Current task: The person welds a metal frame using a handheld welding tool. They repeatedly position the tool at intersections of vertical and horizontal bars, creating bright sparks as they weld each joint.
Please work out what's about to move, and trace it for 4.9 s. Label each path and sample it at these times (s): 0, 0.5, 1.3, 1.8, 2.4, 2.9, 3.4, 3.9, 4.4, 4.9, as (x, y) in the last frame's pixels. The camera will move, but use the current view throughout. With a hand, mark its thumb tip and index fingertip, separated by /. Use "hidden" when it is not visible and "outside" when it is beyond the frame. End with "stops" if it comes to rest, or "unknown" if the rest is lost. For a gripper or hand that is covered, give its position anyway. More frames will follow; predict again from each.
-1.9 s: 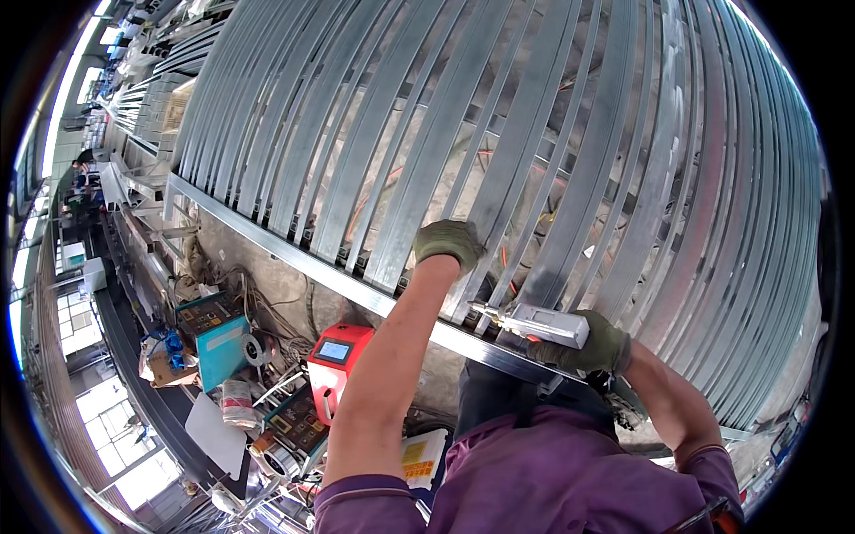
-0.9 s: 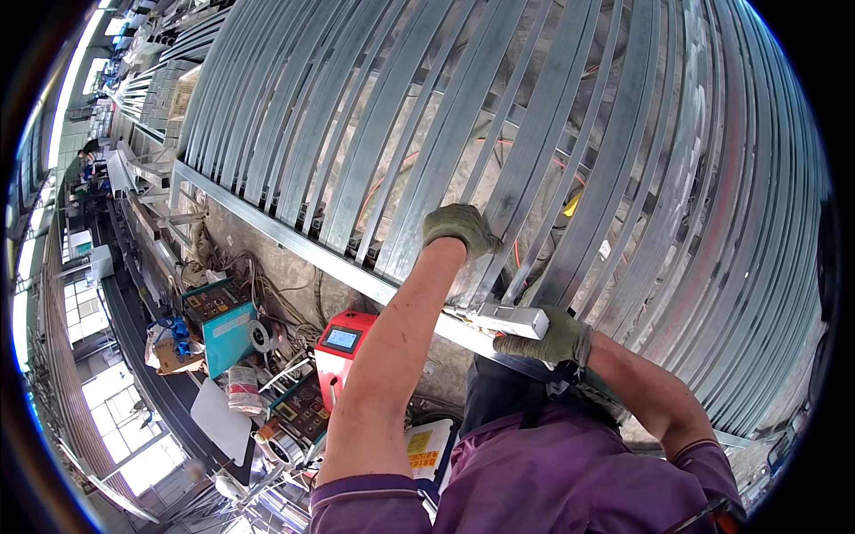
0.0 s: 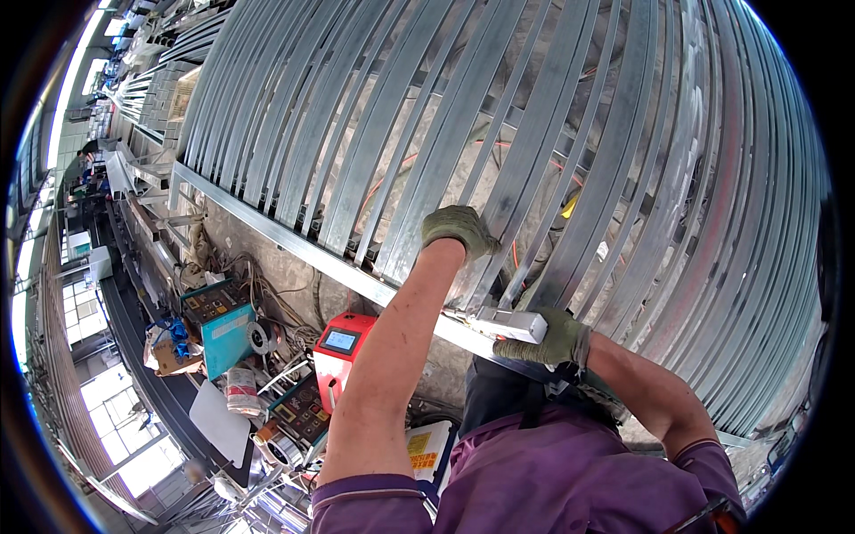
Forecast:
silver handheld laser welding gun: (509, 323) (511, 322) (516, 324) (518, 325) (523, 326) (527, 327) (532, 330) (535, 331) (539, 334) (543, 338)
right hand: (500, 354)/(500, 332) (503, 349)/(500, 333) (508, 355)/(506, 334) (512, 358)/(508, 333) (516, 360)/(512, 335) (518, 362)/(511, 337) (523, 364)/(518, 337) (527, 367)/(525, 339) (531, 368)/(526, 340) (535, 372)/(536, 348)

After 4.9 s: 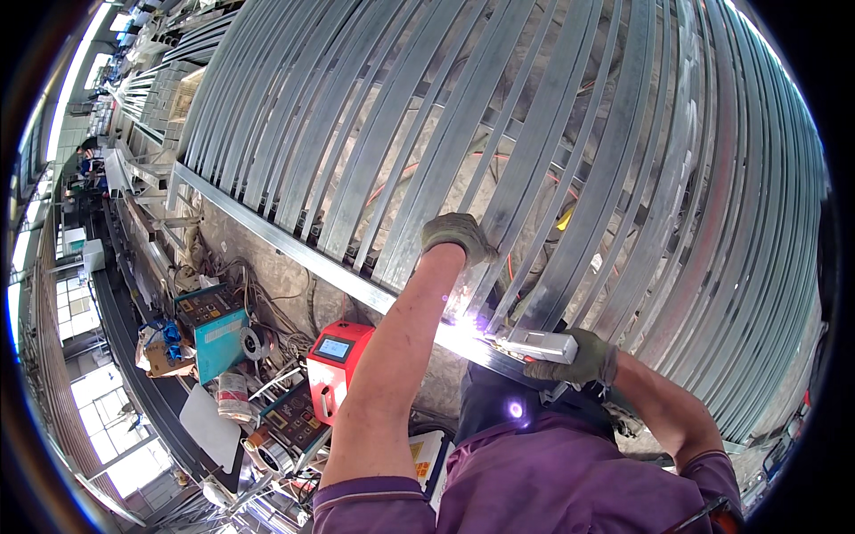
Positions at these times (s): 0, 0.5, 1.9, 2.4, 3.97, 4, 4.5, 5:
silver handheld laser welding gun: (538, 344) (542, 342) (507, 334) (508, 334) (517, 335) (517, 335) (521, 337) (524, 339)
right hand: (531, 377)/(531, 354) (529, 374)/(537, 357) (498, 363)/(501, 343) (499, 364)/(501, 341) (508, 367)/(511, 342) (508, 368)/(511, 342) (513, 371)/(513, 341) (517, 370)/(517, 344)

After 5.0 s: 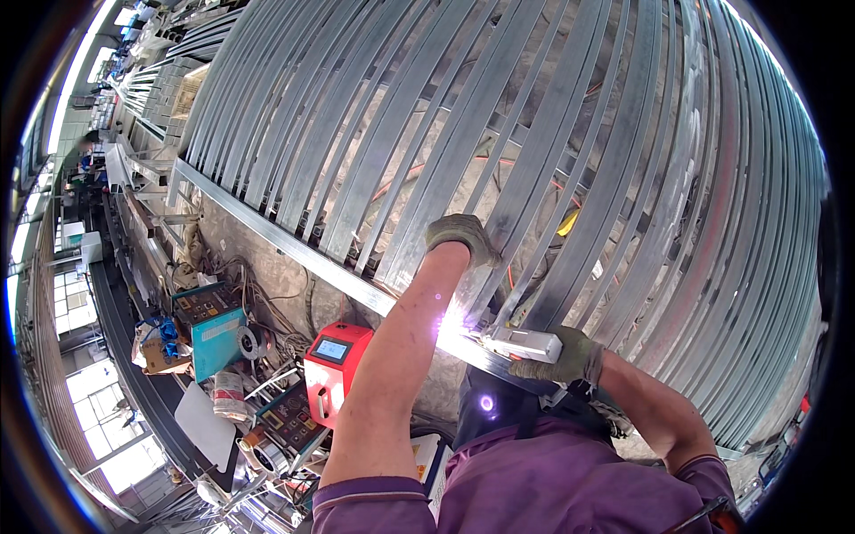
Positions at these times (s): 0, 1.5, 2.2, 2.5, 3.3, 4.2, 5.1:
silver handheld laser welding gun: (525, 344) (533, 348) (537, 349) (541, 351) (565, 350) (556, 367) (578, 358)
right hand: (517, 376)/(517, 350) (526, 382)/(526, 356) (526, 382)/(535, 364) (530, 381)/(535, 362) (553, 382)/(553, 362) (532, 385)/(547, 365) (558, 364)/(566, 360)

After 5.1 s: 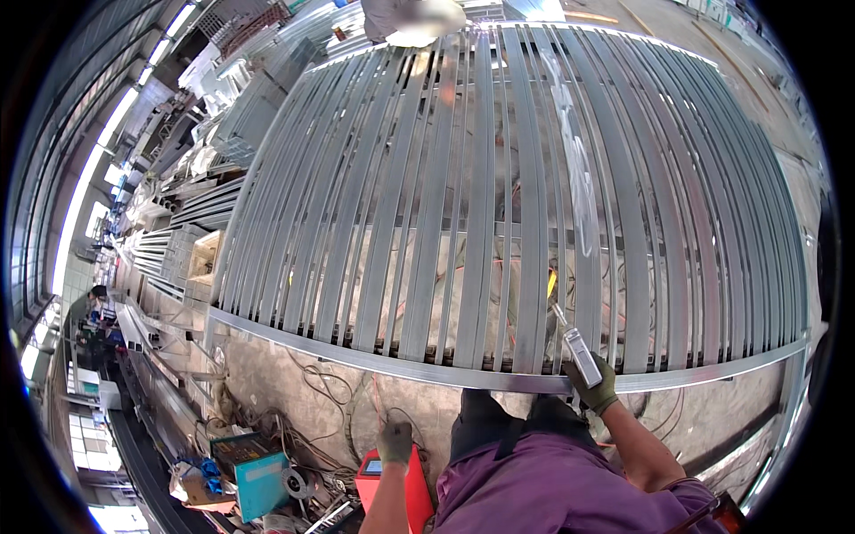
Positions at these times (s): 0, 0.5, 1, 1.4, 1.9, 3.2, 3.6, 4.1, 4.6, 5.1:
silver handheld laser welding gun: (581, 356) (612, 362) (614, 372) (584, 344) (496, 343) (492, 355) (495, 356) (500, 360) (504, 359) (480, 334)
left hand: (406, 425)/(405, 429) (447, 324)/(437, 330) (458, 324)/(447, 329) (458, 324)/(444, 330) (461, 320)/(447, 328) (463, 324)/(450, 331) (459, 327)/(449, 330) (460, 327)/(449, 330) (461, 323)/(449, 329) (429, 314)/(410, 319)
right hand: (567, 368)/(574, 364) (594, 370)/(605, 359) (596, 378)/(606, 365) (567, 364)/(569, 353) (491, 366)/(485, 353) (491, 374)/(492, 366) (493, 376)/(495, 366) (500, 380)/(505, 371) (504, 378)/(514, 371) (479, 357)/(481, 348)

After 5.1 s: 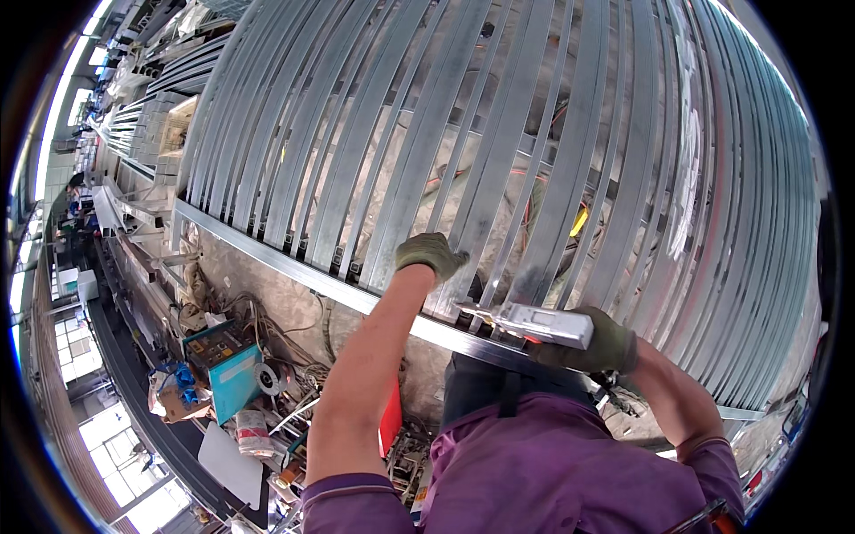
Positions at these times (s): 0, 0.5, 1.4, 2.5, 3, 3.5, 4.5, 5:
silver handheld laser welding gun: (541, 324) (499, 317) (499, 311) (491, 321) (492, 321) (494, 319) (499, 319) (501, 319)
right hand: (538, 361)/(534, 336) (496, 351)/(493, 325) (494, 340)/(486, 319) (486, 350)/(484, 329) (486, 350)/(486, 329) (489, 350)/(487, 329) (494, 349)/(488, 328) (496, 350)/(491, 328)

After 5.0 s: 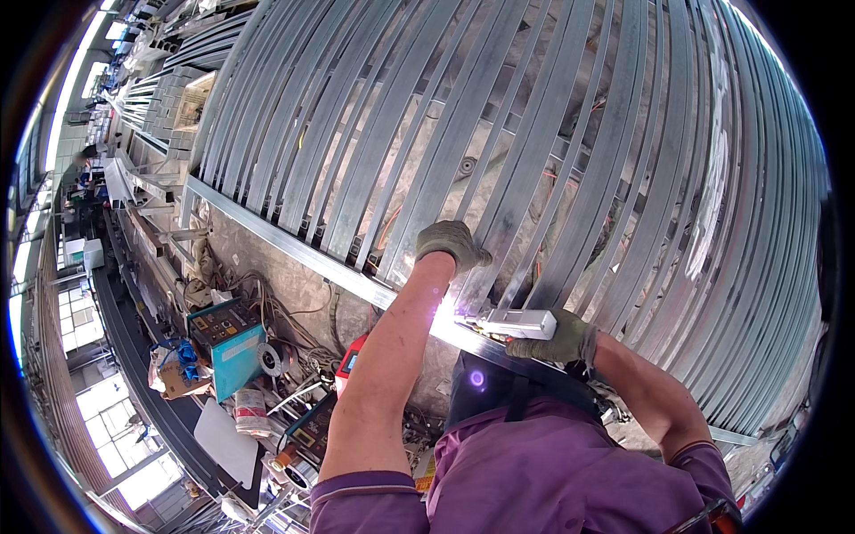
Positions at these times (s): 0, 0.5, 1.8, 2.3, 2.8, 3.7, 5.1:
silver handheld laser welding gun: (518, 323) (520, 324) (528, 327) (530, 329) (532, 330) (539, 332) (538, 346)
left hand: (492, 261)/(457, 244) (492, 261)/(455, 243) (491, 261)/(455, 244) (491, 260)/(455, 242) (490, 261)/(455, 242) (491, 261)/(455, 243) (459, 225)/(436, 214)
right hand: (511, 354)/(506, 331) (513, 356)/(508, 332) (521, 359)/(512, 333) (524, 360)/(518, 332) (526, 360)/(520, 334) (531, 364)/(525, 336) (530, 382)/(535, 350)

